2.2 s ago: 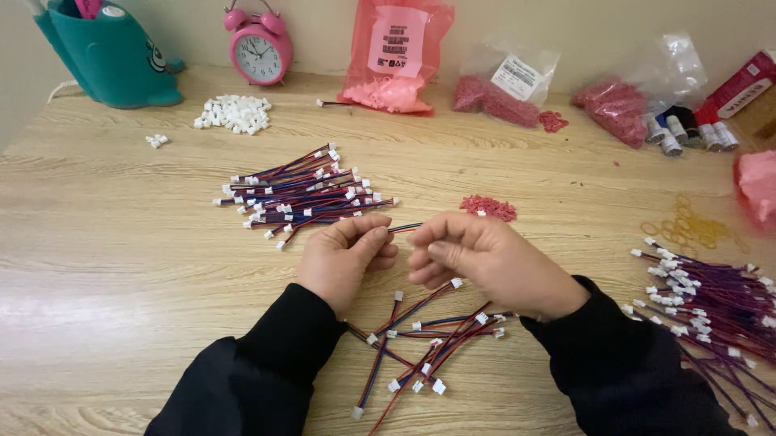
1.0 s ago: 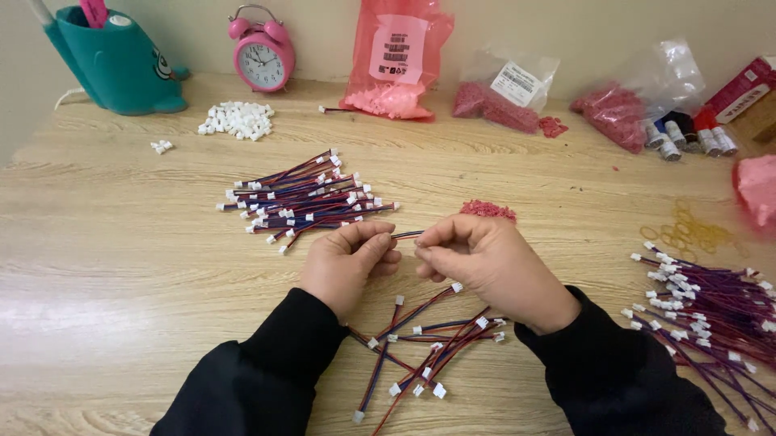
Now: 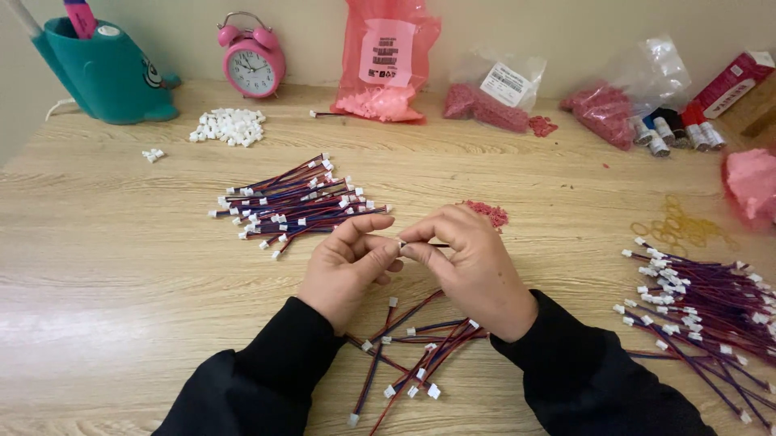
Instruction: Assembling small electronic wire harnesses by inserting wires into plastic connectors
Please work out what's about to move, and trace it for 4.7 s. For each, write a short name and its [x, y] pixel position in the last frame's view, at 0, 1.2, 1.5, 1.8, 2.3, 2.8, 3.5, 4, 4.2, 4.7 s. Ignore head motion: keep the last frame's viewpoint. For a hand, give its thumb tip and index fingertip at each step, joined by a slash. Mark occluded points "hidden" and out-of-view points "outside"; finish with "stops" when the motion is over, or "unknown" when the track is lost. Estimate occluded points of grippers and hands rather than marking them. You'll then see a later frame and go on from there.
red and blue wire harness with white connectors: [434, 245] [430, 246] [433, 243] [426, 250] [437, 254] [416, 239] hidden hidden hidden hidden
red and blue wire harness with white connectors: [409, 315] [409, 315] [409, 315] [409, 315] [409, 315] [409, 315] [414, 273] [398, 230] [392, 223] [408, 241]
left hand: [395, 246]/[390, 223] [396, 246]/[387, 220] [397, 248]/[389, 220] [397, 248]/[389, 218] [399, 253]/[392, 218] [388, 239]/[384, 209] [386, 255]/[387, 246] [361, 232]/[361, 220] [372, 241]/[368, 225] [382, 248]/[380, 234]
right hand: [404, 243]/[400, 241] [407, 248]/[402, 241] [406, 251]/[402, 238] [401, 253]/[398, 249] [415, 258]/[406, 253] [411, 245]/[402, 241] [429, 272]/[435, 270] [466, 270]/[473, 265] [458, 277]/[467, 270] [447, 249]/[441, 237]

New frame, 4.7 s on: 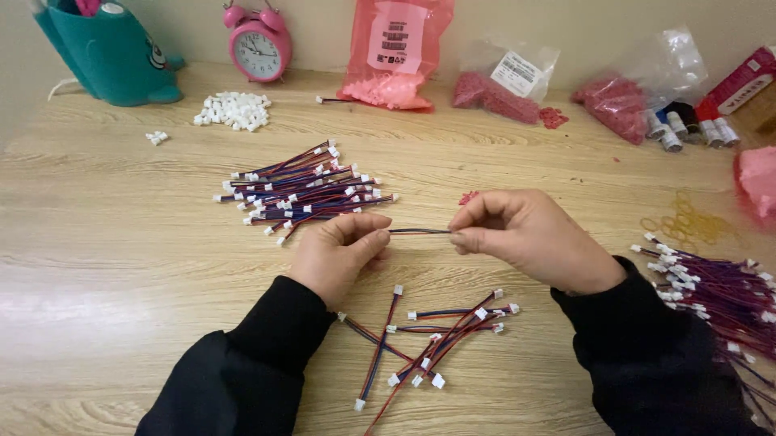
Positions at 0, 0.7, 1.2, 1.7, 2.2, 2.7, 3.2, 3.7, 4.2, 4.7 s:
red and blue wire harness with white connectors: [415, 230] [417, 236] [437, 240] [440, 248] [444, 255] [305, 179] hidden hidden hidden hidden
red and blue wire harness with white connectors: [461, 323] [461, 323] [461, 323] [461, 323] [461, 323] [448, 336] [443, 301] [419, 275] [411, 240] [415, 227]
left hand: [388, 237]/[386, 223] [398, 243]/[397, 220] [405, 250]/[401, 222] [403, 249]/[399, 218] [406, 253]/[408, 222] [297, 186]/[283, 164] [410, 266]/[414, 259] [383, 236]/[389, 234] [363, 213]/[371, 211] [368, 216]/[373, 211]
right hand: [455, 239]/[449, 227] [413, 242]/[412, 236] [408, 251]/[412, 243] [418, 253]/[410, 252] [417, 255]/[407, 253] [420, 324]/[432, 313] [427, 281]/[436, 282] [476, 293]/[468, 294] [497, 221]/[494, 216] [479, 225]/[466, 215]

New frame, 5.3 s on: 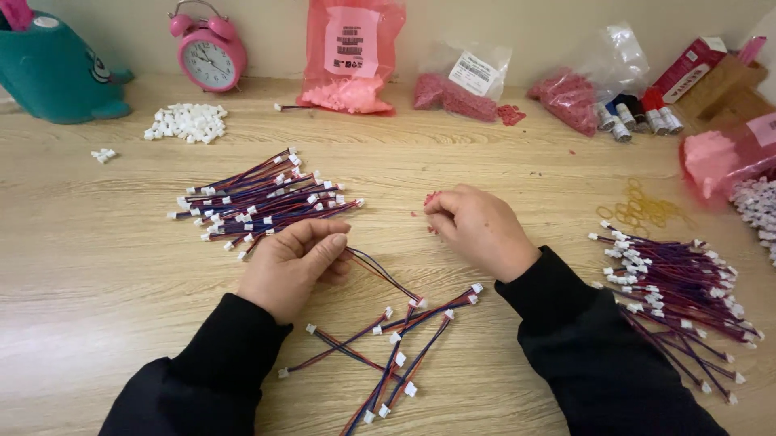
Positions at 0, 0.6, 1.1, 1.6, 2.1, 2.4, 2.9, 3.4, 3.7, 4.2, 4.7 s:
red and blue wire harness with white connectors: [380, 271] [381, 268] [386, 270] [384, 263] [380, 245] [370, 226] [381, 215] [371, 218] [359, 220] [374, 227] [373, 230]
left hand: [342, 239]/[347, 229] [346, 239]/[349, 236] [348, 244]/[350, 239] [347, 240]/[347, 238] [338, 234]/[341, 231] [334, 234]/[338, 226] [333, 234]/[335, 223] [333, 232]/[336, 223] [336, 231]/[332, 209] stops
right hand: [428, 217]/[427, 217] [411, 214]/[420, 216] [407, 214]/[412, 214] [397, 190]/[396, 194] [369, 221]/[361, 212] [382, 197]/[379, 189] [429, 163]/[427, 147] [406, 184]/[401, 171] [356, 223]/[351, 216] [345, 235]/[337, 216] [343, 235]/[338, 230]

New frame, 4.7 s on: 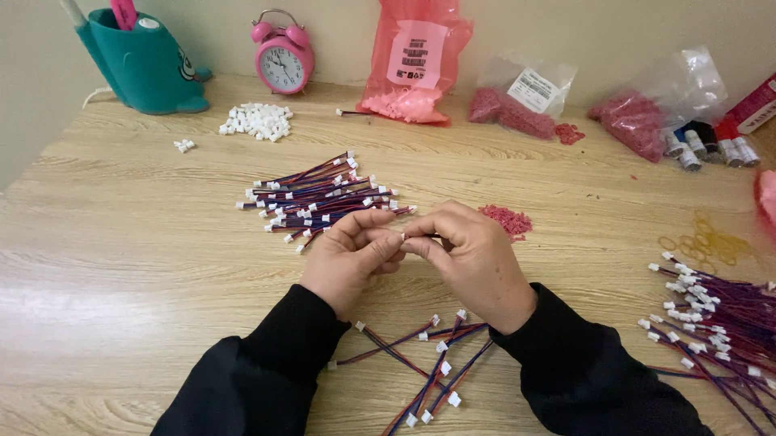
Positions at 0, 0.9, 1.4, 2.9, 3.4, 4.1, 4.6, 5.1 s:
red and blue wire harness with white connectors: [432, 237] [436, 240] [390, 216] hidden hidden hidden hidden hidden
red and blue wire harness with white connectors: [386, 346] [386, 346] [386, 346] [407, 224] [410, 219] [411, 216] [413, 217] [422, 220]
left hand: [399, 236]/[391, 217] [397, 237]/[393, 217] [361, 212]/[354, 195] [365, 219]/[372, 216] [372, 220]/[384, 216] [370, 220]/[377, 215] [364, 220]/[371, 220] [378, 217]/[384, 214]
right hand: [403, 239]/[400, 233] [408, 237]/[396, 231] [424, 224]/[417, 216] [480, 235]/[482, 235] [474, 238]/[479, 236] [456, 233]/[458, 226] [453, 219]/[459, 220] [500, 182]/[497, 175]

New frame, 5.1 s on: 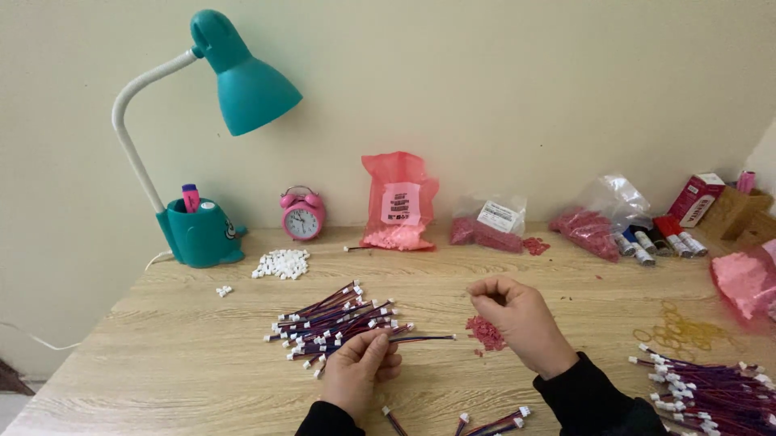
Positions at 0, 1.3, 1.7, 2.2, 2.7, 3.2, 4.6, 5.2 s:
red and blue wire harness with white connectors: [418, 338] [412, 354] [420, 355] [423, 354] [421, 359] stops
left hand: [383, 338]/[388, 335] [394, 350]/[398, 345] [395, 353]/[392, 341] [397, 352]/[395, 341] [399, 354]/[395, 339] [401, 353]/[397, 337] [395, 350]/[394, 332] [397, 349]/[392, 328]
right hand: [475, 300]/[472, 295] [426, 348]/[425, 336] [400, 361]/[397, 353] [403, 361]/[400, 353] [404, 362]/[400, 354] [411, 363]/[403, 354] [409, 360]/[399, 354] [405, 359]/[398, 356]

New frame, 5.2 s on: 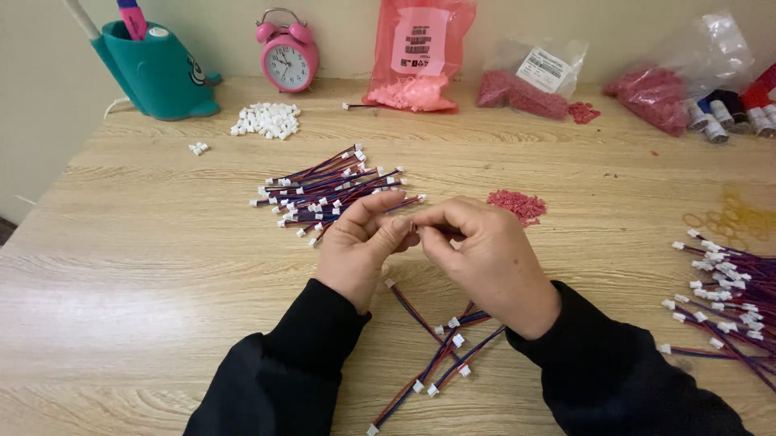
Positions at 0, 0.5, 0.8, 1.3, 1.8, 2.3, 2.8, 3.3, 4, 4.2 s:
red and blue wire harness with white connectors: [445, 230] [442, 226] [442, 230] [443, 232] [440, 228] [441, 228] [448, 229] [451, 228] [354, 193] [338, 194]
left hand: [405, 219]/[401, 195] [408, 218]/[397, 194] [410, 218]/[402, 197] [404, 215]/[398, 195] [403, 214]/[398, 193] [402, 212]/[395, 192] [404, 222]/[400, 200] [403, 214]/[399, 192] [333, 183]/[328, 177] [318, 189]/[299, 167]
right hand: [417, 230]/[409, 225] [418, 220]/[411, 221] [420, 223]/[412, 224] [421, 224]/[409, 222] [420, 224]/[403, 216] [419, 225]/[406, 219] [416, 230]/[412, 226] [420, 226]/[412, 218] [411, 286]/[421, 273] [413, 335]/[433, 327]

